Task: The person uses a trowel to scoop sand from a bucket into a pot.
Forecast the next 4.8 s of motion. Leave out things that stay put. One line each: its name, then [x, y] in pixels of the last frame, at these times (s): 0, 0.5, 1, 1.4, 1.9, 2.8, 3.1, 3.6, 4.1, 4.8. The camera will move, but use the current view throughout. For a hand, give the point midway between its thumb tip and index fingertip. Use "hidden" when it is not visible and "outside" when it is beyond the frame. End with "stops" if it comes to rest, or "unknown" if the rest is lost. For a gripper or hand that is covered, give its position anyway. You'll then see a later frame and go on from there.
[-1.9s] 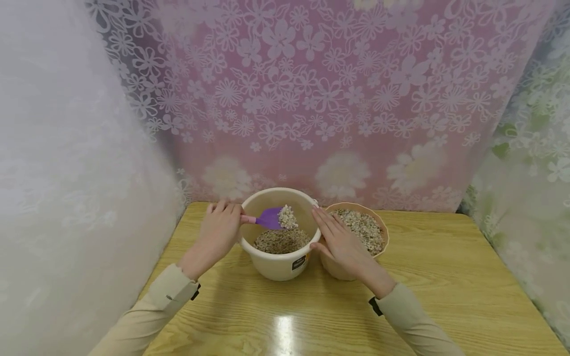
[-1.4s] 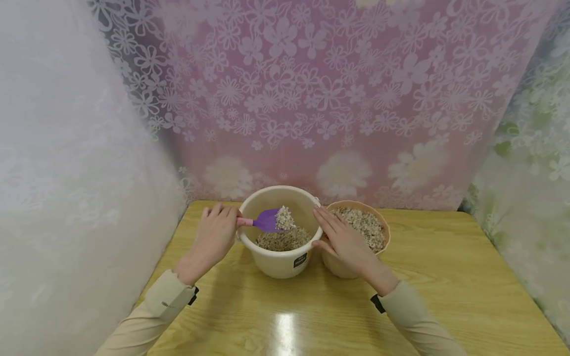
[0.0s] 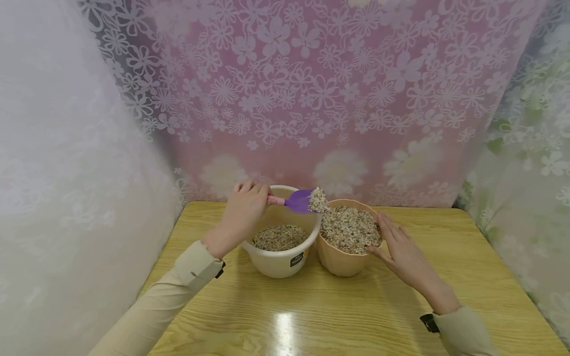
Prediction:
purple trowel with pink handle: [297, 202] [328, 210] [332, 219] [331, 205] [308, 188] [267, 222] [262, 229] [276, 242] [284, 231] [283, 220]
left hand: [277, 199] [305, 203] [326, 205] [323, 190] [286, 181] [256, 211] [256, 212] [270, 231] [275, 224] [268, 221]

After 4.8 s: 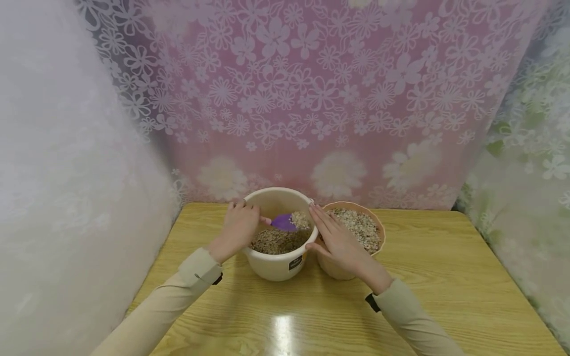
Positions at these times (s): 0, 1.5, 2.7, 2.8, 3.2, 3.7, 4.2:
purple trowel with pink handle: [281, 222] [256, 219] [310, 204] [318, 206] [334, 219] [340, 227] [336, 205]
left hand: [266, 223] [240, 222] [287, 203] [294, 205] [314, 211] [335, 212] [316, 195]

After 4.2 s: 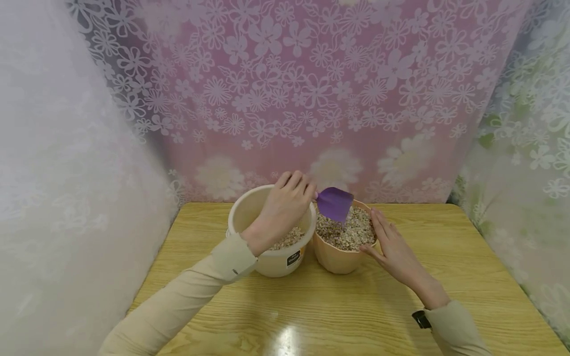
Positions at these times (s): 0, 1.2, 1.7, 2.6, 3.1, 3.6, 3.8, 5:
purple trowel with pink handle: [330, 202] [264, 217] [264, 228] [276, 225] [282, 229] [276, 216] [268, 214] [258, 217]
left hand: [311, 192] [250, 210] [256, 218] [269, 214] [270, 223] [260, 218] [255, 214] [241, 217]
right hand: [371, 229] [313, 223] stops

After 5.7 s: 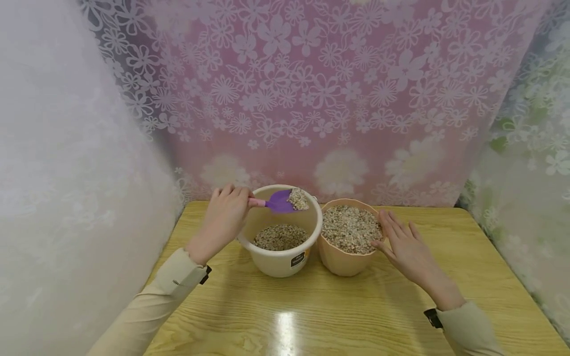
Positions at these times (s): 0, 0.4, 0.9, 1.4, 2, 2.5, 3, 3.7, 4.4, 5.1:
purple trowel with pink handle: [278, 202] [311, 198] [323, 201] [337, 186] [289, 191] [273, 214] [258, 238] [277, 242] [285, 223] [267, 216]
left hand: [261, 201] [289, 195] [313, 190] [320, 174] [265, 187] [263, 205] [260, 220] [274, 235] [271, 220] [253, 217]

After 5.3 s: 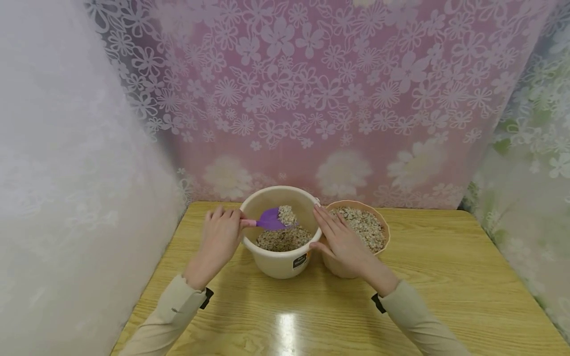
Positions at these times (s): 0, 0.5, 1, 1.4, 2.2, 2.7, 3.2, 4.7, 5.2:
purple trowel with pink handle: [268, 221] [269, 222] [280, 214] [307, 207] [337, 209] [332, 193] [276, 203] [281, 229] [285, 226]
left hand: [254, 221] [254, 224] [265, 215] [288, 206] [324, 198] [304, 189] [261, 194] [277, 224] [273, 223]
right hand: [319, 227] [336, 224] [381, 230] [382, 233] [382, 232] [382, 232] [359, 227] [321, 224] unknown

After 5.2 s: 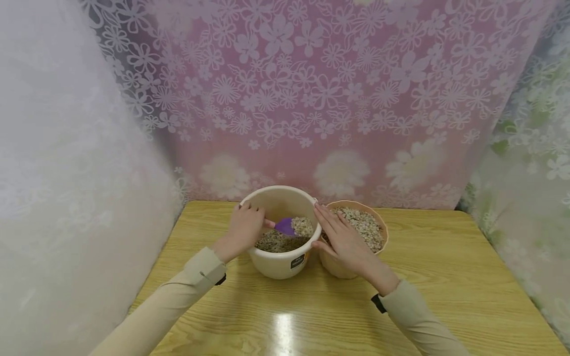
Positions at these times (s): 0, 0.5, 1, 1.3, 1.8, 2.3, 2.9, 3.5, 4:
purple trowel with pink handle: [283, 226] [269, 217] [264, 225] [262, 227] [260, 226] [270, 212] [320, 209] [338, 213] [341, 213]
left hand: [271, 223] [256, 216] [251, 224] [248, 226] [248, 226] [256, 214] [299, 207] [336, 207] [335, 203]

